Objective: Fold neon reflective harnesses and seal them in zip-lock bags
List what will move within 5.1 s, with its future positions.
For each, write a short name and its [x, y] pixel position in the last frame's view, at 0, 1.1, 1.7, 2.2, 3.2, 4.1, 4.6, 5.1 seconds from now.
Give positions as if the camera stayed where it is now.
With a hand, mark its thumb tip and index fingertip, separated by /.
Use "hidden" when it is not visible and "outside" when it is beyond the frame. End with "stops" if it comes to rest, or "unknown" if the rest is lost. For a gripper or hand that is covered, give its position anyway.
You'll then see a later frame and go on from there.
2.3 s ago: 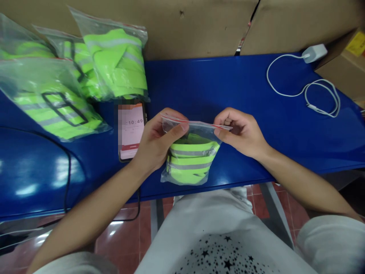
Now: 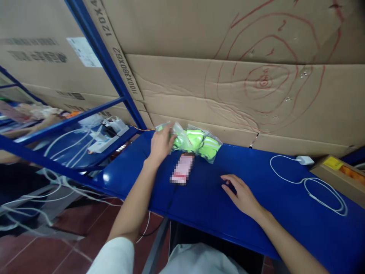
clear zip-lock bag: [210, 148] [210, 148] [210, 148] [210, 148] [210, 148] [210, 148] [221, 148] [232, 175]
clear zip-lock bag: [170, 135] [226, 170] [222, 162] [243, 145] [286, 124] [313, 150] [302, 162] [302, 162]
neon reflective harness: [210, 148] [210, 148] [210, 148] [210, 148] [210, 148] [210, 148] [218, 150] [227, 177]
neon reflective harness: [171, 139] [223, 163] [228, 163] [247, 143] [258, 148] [242, 154] [250, 154] [250, 154]
left hand: [177, 138]/[175, 127] [230, 184]/[230, 186] [213, 155]/[211, 158] [209, 150]/[211, 146] [216, 155]/[212, 139] [252, 177]/[254, 160] [216, 156]/[217, 141] [219, 184]/[231, 178]
right hand: [225, 186]/[222, 179] [232, 182]/[234, 184] [243, 166]/[238, 166] [259, 133]/[267, 135] [319, 102]/[324, 110] [357, 142]/outside [240, 164]/[240, 156] [241, 174]/[237, 175]

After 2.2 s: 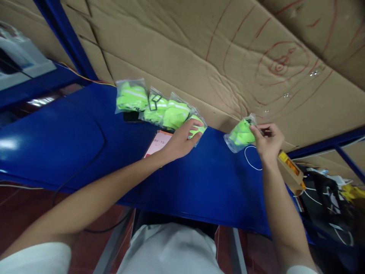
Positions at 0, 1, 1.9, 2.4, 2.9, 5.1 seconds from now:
clear zip-lock bag: [196, 126] [196, 126] [196, 126] [209, 132] [220, 166] [262, 120]
clear zip-lock bag: [241, 134] [290, 122] [284, 148] [266, 151] stops
neon reflective harness: [196, 127] [196, 127] [196, 127] [209, 134] [220, 165] [253, 133]
neon reflective harness: [243, 133] [252, 140] [240, 144] [256, 147] stops
left hand: [201, 133]/[202, 128] [200, 139]/[199, 120] [234, 166]/[238, 150] [202, 140]/[206, 123] [203, 171]/[217, 166] [199, 142]/[198, 134]
right hand: [255, 125]/[260, 128] [322, 107]/[319, 117] [310, 147]/[316, 148] [226, 152]/[226, 144] [229, 163]/[222, 163] [252, 110]/[251, 121]

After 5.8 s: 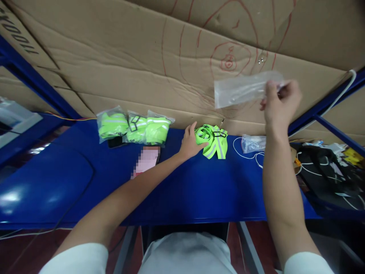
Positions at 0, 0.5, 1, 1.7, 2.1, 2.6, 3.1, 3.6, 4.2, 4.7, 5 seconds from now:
clear zip-lock bag: [245, 135] [261, 142] [273, 144] stops
clear zip-lock bag: [157, 129] [157, 129] [170, 124] [192, 166] [193, 173] [200, 173] [193, 163] [214, 104] [229, 103] [260, 139] [250, 144]
neon reflective harness: [204, 136] [194, 135] [194, 138] stops
neon reflective harness: [157, 131] [157, 131] [170, 125] [190, 165] [190, 170] [199, 174] [199, 160] [214, 107] [203, 134] [206, 132] [204, 129]
left hand: [207, 144]/[196, 123] [201, 148]/[207, 133] [172, 131]/[174, 120] [207, 182]/[203, 176] [205, 180]/[200, 187] [195, 171]/[193, 183] [167, 156]/[170, 164] [180, 167]/[182, 170] [207, 148]/[199, 125] [213, 135]/[212, 126] [208, 133]/[206, 120]

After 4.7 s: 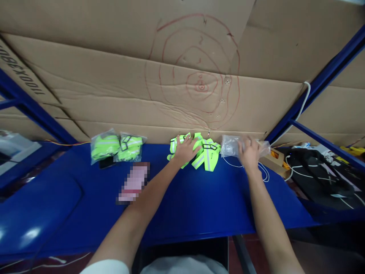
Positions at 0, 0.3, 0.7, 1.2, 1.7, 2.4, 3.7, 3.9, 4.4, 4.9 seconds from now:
clear zip-lock bag: [244, 146] [237, 152] [239, 157] stops
clear zip-lock bag: [130, 148] [130, 148] [130, 148] [141, 135] [182, 180] [172, 196] [169, 197] [169, 198] [162, 181] [193, 158]
neon reflective harness: [193, 145] [191, 142] [184, 142] stops
neon reflective harness: [130, 148] [130, 148] [130, 148] [142, 137] [180, 181] [170, 193] [168, 195] [167, 195] [169, 183] [191, 158]
left hand: [200, 147]/[199, 139] [195, 145]/[192, 134] [180, 141]/[176, 132] [142, 143]/[140, 131] [179, 194]/[186, 179] [188, 196]/[187, 199] [182, 197]/[185, 199] [181, 197]/[183, 201] [146, 182]/[149, 182] [161, 184]/[162, 181]
right hand: [241, 144]/[243, 138] [232, 151]/[232, 148] [215, 153]/[215, 144] [196, 167]/[192, 157] [190, 174]/[191, 178] [184, 189]/[190, 196] [184, 195]/[188, 198] [184, 196]/[187, 198] [189, 177]/[187, 184] [206, 145]/[211, 148]

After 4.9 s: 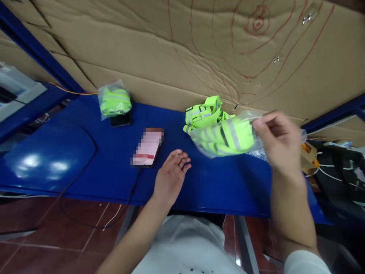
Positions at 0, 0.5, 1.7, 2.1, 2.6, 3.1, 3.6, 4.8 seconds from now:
clear zip-lock bag: [225, 135] [279, 76] [279, 138] [274, 138] [274, 138] [274, 138] [274, 138] hidden
clear zip-lock bag: [115, 100] [115, 100] [117, 93] [194, 155] [205, 170] [203, 167] [201, 167] [254, 112]
neon reflective harness: [226, 136] [236, 113] [231, 122] stops
neon reflective harness: [115, 103] [115, 103] [119, 96] [186, 157] [198, 162] [197, 162] [196, 162] [257, 114]
left hand: [178, 156]/[179, 153] [201, 170]/[202, 171] [133, 101]/[121, 92] [171, 176]/[188, 173] [210, 190]/[206, 187] [215, 186]/[208, 186] [213, 185]/[212, 184] [192, 156]/[193, 148]
right hand: [249, 121]/[250, 127] [319, 39]/[308, 48] [252, 135]/[254, 125] [225, 152]/[214, 150] [218, 167]/[215, 165] [215, 178]/[214, 173] [214, 179]/[214, 177] [290, 73]/[276, 81]

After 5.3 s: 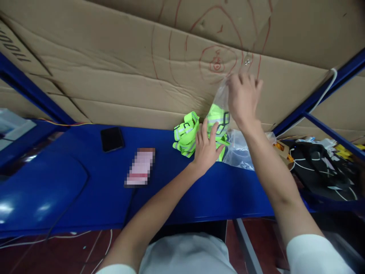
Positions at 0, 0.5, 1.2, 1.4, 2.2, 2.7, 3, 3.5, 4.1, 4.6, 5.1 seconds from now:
clear zip-lock bag: [220, 110] [246, 90] [252, 137] [255, 141] [253, 143] stops
neon reflective harness: [190, 127] [190, 127] [190, 127] [190, 127] [187, 136] [198, 164] [203, 173] [215, 196] [222, 194] [208, 185] [207, 190]
neon reflective harness: [217, 123] [219, 136] [213, 124] [214, 131] [207, 133] stops
left hand: [222, 144]/[218, 125] [220, 143]/[217, 122] [219, 132]/[227, 122] [217, 134]/[213, 122] [187, 142]/[184, 131] [192, 175]/[191, 162] [201, 201]/[203, 179] [190, 188]/[198, 180] [211, 214]/[212, 195] [199, 209]/[208, 206] [194, 219]/[203, 197]
right hand: [234, 84]/[229, 83] [254, 83]/[248, 81] [263, 131]/[265, 126] [237, 140]/[239, 134] [206, 155]/[204, 144] [206, 155]/[200, 148] [199, 174]/[195, 158] [210, 228]/[202, 226] [232, 201]/[238, 181] [216, 212]/[211, 191] [213, 217]/[206, 217]

